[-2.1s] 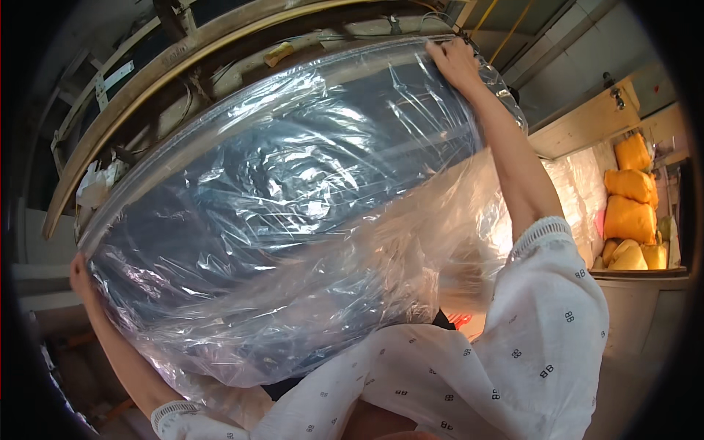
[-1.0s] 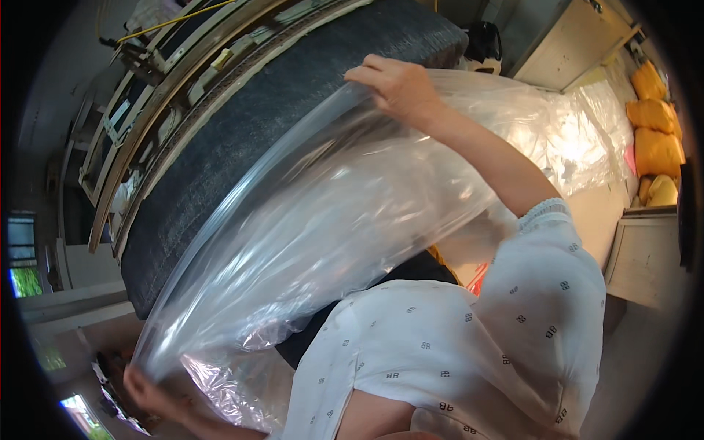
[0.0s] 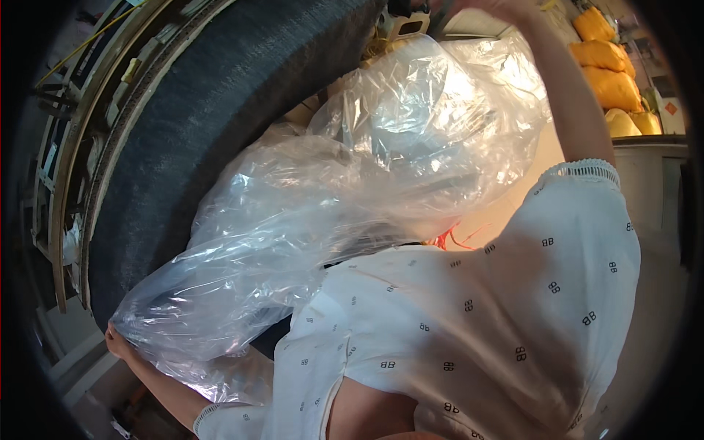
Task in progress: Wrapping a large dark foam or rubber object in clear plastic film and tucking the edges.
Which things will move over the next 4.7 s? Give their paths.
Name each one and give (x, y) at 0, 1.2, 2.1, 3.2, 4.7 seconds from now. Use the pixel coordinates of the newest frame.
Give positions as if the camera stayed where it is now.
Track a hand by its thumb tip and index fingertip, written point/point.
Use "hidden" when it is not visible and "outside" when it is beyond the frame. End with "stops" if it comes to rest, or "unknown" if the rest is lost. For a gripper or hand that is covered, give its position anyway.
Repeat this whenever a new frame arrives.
large clear plastic film: (297, 220) (255, 166) (222, 226) (209, 247) (228, 193)
left hand: (109, 326)/(111, 330) (111, 336)/(113, 341) (91, 298)/(95, 298) (94, 294)/(95, 294) (105, 329)/(106, 330)
right hand: (439, 2)/outside outside (267, 326)/(244, 321) (302, 93)/(290, 85) (307, 73)/(302, 55)

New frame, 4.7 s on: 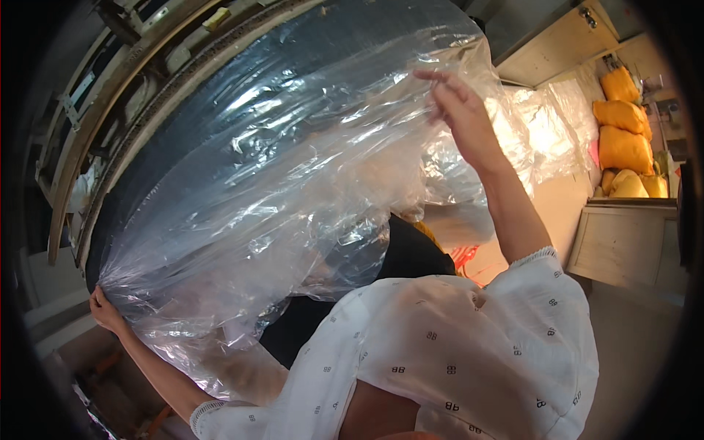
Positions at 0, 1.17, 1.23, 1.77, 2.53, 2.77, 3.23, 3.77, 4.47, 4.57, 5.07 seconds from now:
large clear plastic film: (297, 181) (278, 169) (276, 177) (285, 201) (257, 160) (258, 157) (259, 151) (243, 170) (271, 203) (287, 200) (330, 169)
left hand: (95, 288)/(96, 289) (101, 314)/(101, 313) (100, 328)/(100, 325) (147, 407)/(145, 402) (78, 248)/(79, 248) (77, 243)/(78, 245) (75, 263)/(77, 261) (67, 344)/(66, 337) (152, 402)/(142, 398) (148, 379)/(137, 379) (278, 57)/(277, 35)
right hand: (433, 95)/(421, 74) (356, 4)/(363, 3) (350, 6)/(357, 4) (329, 21)/(336, 15) outside outside outside outside (314, 45)/(311, 42) (320, 44)/(315, 38) (336, 61)/(321, 35)

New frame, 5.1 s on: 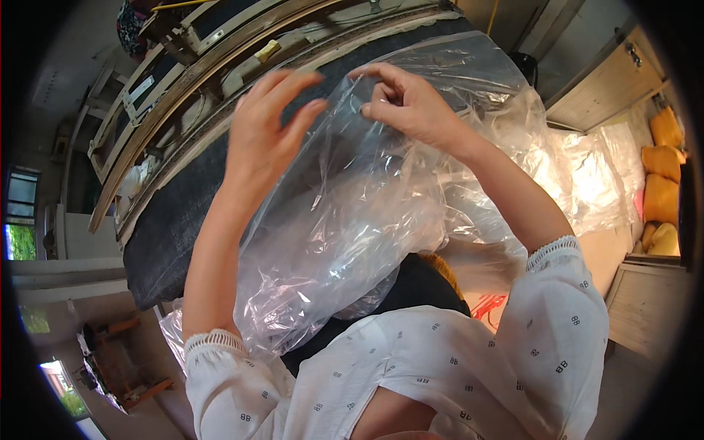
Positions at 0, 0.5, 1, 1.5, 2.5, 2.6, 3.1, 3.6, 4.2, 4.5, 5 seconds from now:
large clear plastic film: (352, 209) (376, 184) (366, 198) (337, 244) (317, 206) (350, 194) (327, 209) (268, 248) (233, 247) (233, 287) (348, 220)
left hand: (309, 106)/(308, 85) (377, 85)/(375, 75) (383, 103)/(382, 87) (279, 130)/(286, 130) (140, 280)/(134, 276) (139, 280)/(132, 276) (118, 267)/(119, 267) (129, 237)/(129, 238) (130, 228)/(131, 230) (131, 234)/(132, 236) (132, 243)/(132, 244)
right hand: (365, 110)/(354, 82) (402, 107)/(375, 86) (413, 134)/(387, 110) (378, 156)/(386, 149) outside (472, 38)/(474, 20) (473, 29)/(471, 29) (254, 118)/(252, 115) (226, 299)/(243, 295) unknown

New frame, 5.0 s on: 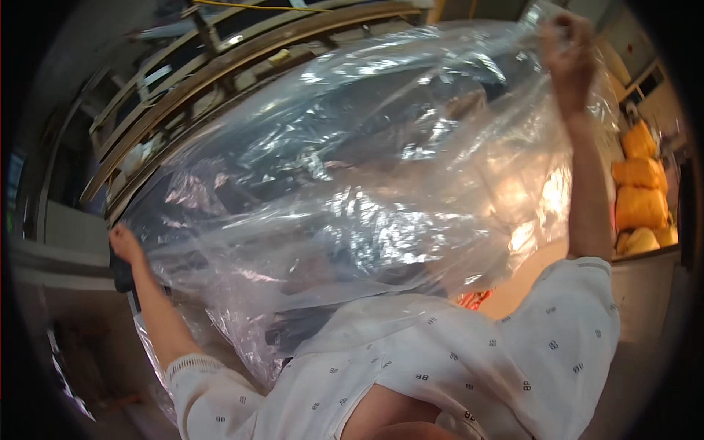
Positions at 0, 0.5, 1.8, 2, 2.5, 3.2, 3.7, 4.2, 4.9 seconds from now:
large clear plastic film: (347, 192) (339, 181) (330, 205) (302, 194) (283, 193) (287, 197) (294, 189) (315, 178) (356, 188)
left hand: (121, 221)/(120, 223) (106, 273)/(103, 273) (106, 351)/(102, 345) (92, 322)/(92, 317) (113, 222)/(112, 224) (114, 203)/(111, 210) (104, 214)/(109, 218) (79, 270)/(74, 267) (282, 138)/(275, 140)
right hand: (548, 44)/(557, 32) (475, 61)/(492, 60) (390, 67)/(393, 63) (409, 33)/(407, 33) (437, 41)/(439, 40) (437, 33)/(449, 35) (450, 27)/(457, 36) (463, 58)/(459, 63) (423, 90)/(427, 71)

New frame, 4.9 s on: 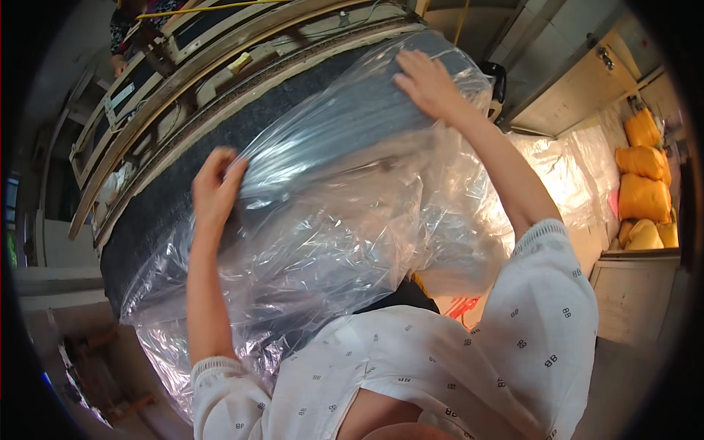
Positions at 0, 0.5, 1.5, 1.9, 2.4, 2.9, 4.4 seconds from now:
large clear plastic film: (324, 209) (280, 243) (239, 253) (255, 217) (253, 211) (250, 208) (200, 287)
left hand: (237, 165)/(231, 166) (162, 301)/(160, 305) (120, 311)/(122, 302) (120, 203)/(124, 204) (122, 193)/(123, 207) (119, 205)/(122, 209) (151, 323)/(150, 311)
right hand: (396, 83)/(401, 60) (325, 132)/(321, 97) (293, 35)/(293, 32) (324, 40)/(329, 37) (330, 36)/(345, 31) (329, 36)/(346, 39) (283, 80)/(287, 86)

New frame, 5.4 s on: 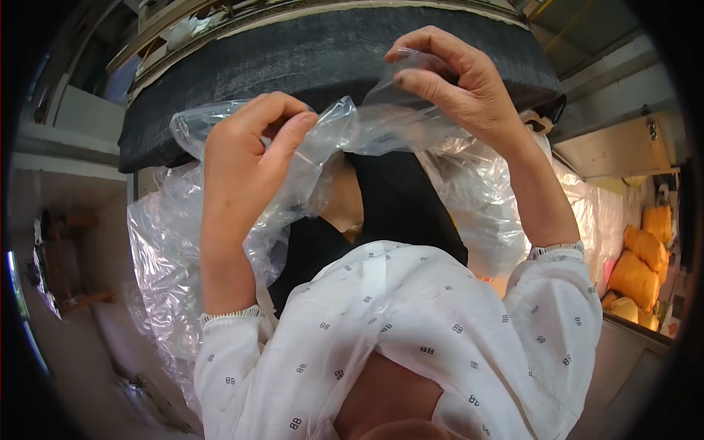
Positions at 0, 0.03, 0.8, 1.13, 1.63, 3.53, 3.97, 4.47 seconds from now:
large clear plastic film: (303, 165) (305, 164) (375, 145) (398, 105) (405, 106) (354, 104) (356, 98) (358, 94)
left hand: (314, 125)/(299, 110) (317, 127)/(305, 121) (450, 231)/(465, 231) (478, 167)/(489, 159) (368, 36)/(360, 43) (294, 6)/(290, 10) outside/(284, 11) (295, 0)/(284, 12)
right hand: (407, 81)/(396, 69) (407, 87)/(400, 71) (449, 22)/(445, 35) (505, 21)/(493, 26) (505, 42)/(507, 42) outside outside outside

